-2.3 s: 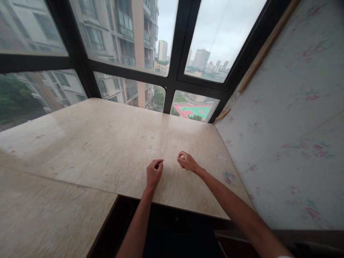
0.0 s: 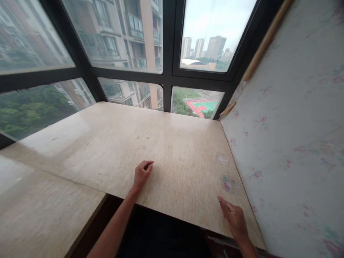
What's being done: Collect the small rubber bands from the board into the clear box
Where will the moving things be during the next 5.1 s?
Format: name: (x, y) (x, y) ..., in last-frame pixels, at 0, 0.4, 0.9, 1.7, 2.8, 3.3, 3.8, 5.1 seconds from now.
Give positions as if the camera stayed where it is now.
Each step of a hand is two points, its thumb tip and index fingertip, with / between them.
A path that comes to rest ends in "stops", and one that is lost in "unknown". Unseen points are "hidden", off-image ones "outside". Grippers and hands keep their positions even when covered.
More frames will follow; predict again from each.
small rubber band: (144, 147) (144, 147) (151, 145) (165, 141) hidden hidden hidden hidden
small yellowish rubber band: (170, 146) (170, 146) (170, 146) (170, 146) (170, 146) (170, 146) (170, 146) (186, 150)
left hand: (151, 165)/(153, 163) (145, 154)/(145, 152) (145, 148)/(143, 152) (164, 140)/(163, 143) (234, 182)/(238, 186) (198, 166)/(201, 167) unknown
right hand: (219, 200)/(224, 217) (219, 201)/(217, 212) (218, 200)/(220, 215) (218, 198)/(223, 214) (221, 194)/(222, 210) (221, 194)/(224, 210) (178, 149)/(179, 148) (186, 150)/(184, 151)

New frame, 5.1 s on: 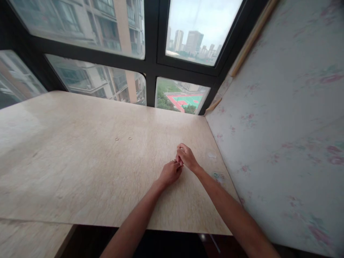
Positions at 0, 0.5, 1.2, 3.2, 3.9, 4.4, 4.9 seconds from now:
small yellowish rubber band: (177, 151) (219, 181) hidden hidden hidden hidden hidden
small dark rubber band: (130, 138) (130, 138) (130, 138) (142, 135) (225, 176) hidden hidden
left hand: (180, 168)/(183, 169) (181, 167)/(184, 168) (181, 166)/(184, 167) (142, 135)/(142, 136) (224, 176)/(225, 178) (222, 175)/(224, 174) (162, 168)/(168, 169)
right hand: (178, 151)/(176, 152) (218, 183)/(218, 187) (232, 184)/(229, 179) (200, 197)/(196, 191) (206, 192)/(200, 191) (206, 192)/(201, 193) (200, 193)/(196, 188)

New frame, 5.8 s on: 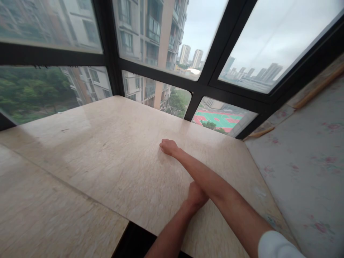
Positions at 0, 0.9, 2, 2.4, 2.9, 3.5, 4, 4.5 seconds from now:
small brown rubber band: (160, 145) (174, 154) (236, 199) (274, 227) (301, 235) hidden hidden hidden
small clear plastic box: (272, 221) (272, 221) (272, 221) (272, 221) (272, 221) (275, 225) (265, 221) (253, 217)
left hand: (210, 184)/(211, 185) (201, 187)/(207, 191) (201, 185)/(205, 187) stops
right hand: (162, 147)/(162, 149) (176, 155)/(176, 155) (239, 199)/(235, 198) (279, 228)/(272, 225) (311, 239)/(296, 231) (300, 242)/(292, 230) (286, 235)/(279, 224) (271, 206)/(265, 196)

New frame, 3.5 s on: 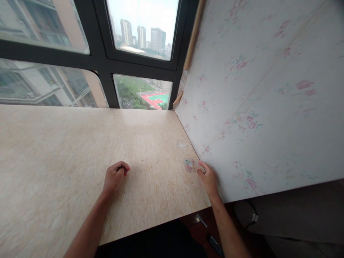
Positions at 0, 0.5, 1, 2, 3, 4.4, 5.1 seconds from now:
small clear plastic box: (190, 166) (183, 167) (172, 171) stops
clear plastic lid with white label: (182, 145) (182, 145) (182, 145) (174, 152) (184, 167) (176, 169) (174, 169)
left hand: (124, 171)/(128, 170) (123, 171)/(128, 170) (123, 171)/(128, 171) (125, 172)/(130, 170) (177, 178)/(175, 159) (173, 176)/(170, 162) (172, 178)/(169, 162)
right hand: (199, 168)/(198, 162) (191, 170)/(190, 164) (182, 156)/(180, 150) (183, 143)/(163, 150) (183, 176)/(183, 155) (178, 176)/(177, 158) (178, 177)/(176, 159)

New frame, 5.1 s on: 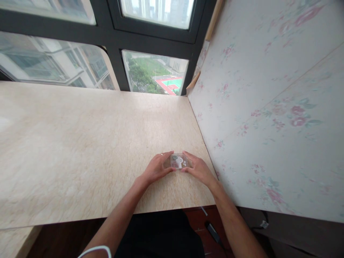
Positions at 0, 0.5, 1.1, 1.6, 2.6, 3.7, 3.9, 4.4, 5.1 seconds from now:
small clear plastic box: (177, 162) (178, 162) (193, 155) stops
clear plastic lid with white label: (179, 161) (179, 160) (193, 153) stops
left hand: (176, 169)/(174, 153) (176, 169)/(173, 153) (194, 162)/(191, 146) (176, 163)/(171, 147) (117, 173)/(122, 170) stops
right hand: (182, 169)/(182, 151) (183, 169)/(186, 151) (195, 159)/(199, 148) (188, 168)/(191, 156) (154, 169)/(153, 177) stops

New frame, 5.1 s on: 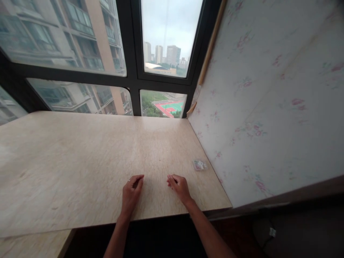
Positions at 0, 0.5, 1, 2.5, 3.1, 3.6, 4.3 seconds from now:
small clear plastic box: (199, 166) (199, 166) (199, 166) (175, 164) (142, 166) (148, 162) (146, 165)
clear plastic lid with white label: (200, 164) (200, 164) (200, 164) (175, 163) (142, 164) (148, 160) (146, 163)
left hand: (142, 179)/(144, 177) (143, 179)/(144, 177) (143, 179)/(144, 176) (143, 178)/(144, 177) (144, 172)/(141, 163) (147, 166)/(145, 157) (147, 169)/(146, 160)
right hand: (169, 176)/(167, 184) (169, 176)/(168, 185) (170, 176)/(168, 184) (176, 170)/(171, 152) (148, 169)/(141, 152) (154, 168)/(146, 152) (150, 168)/(144, 166)

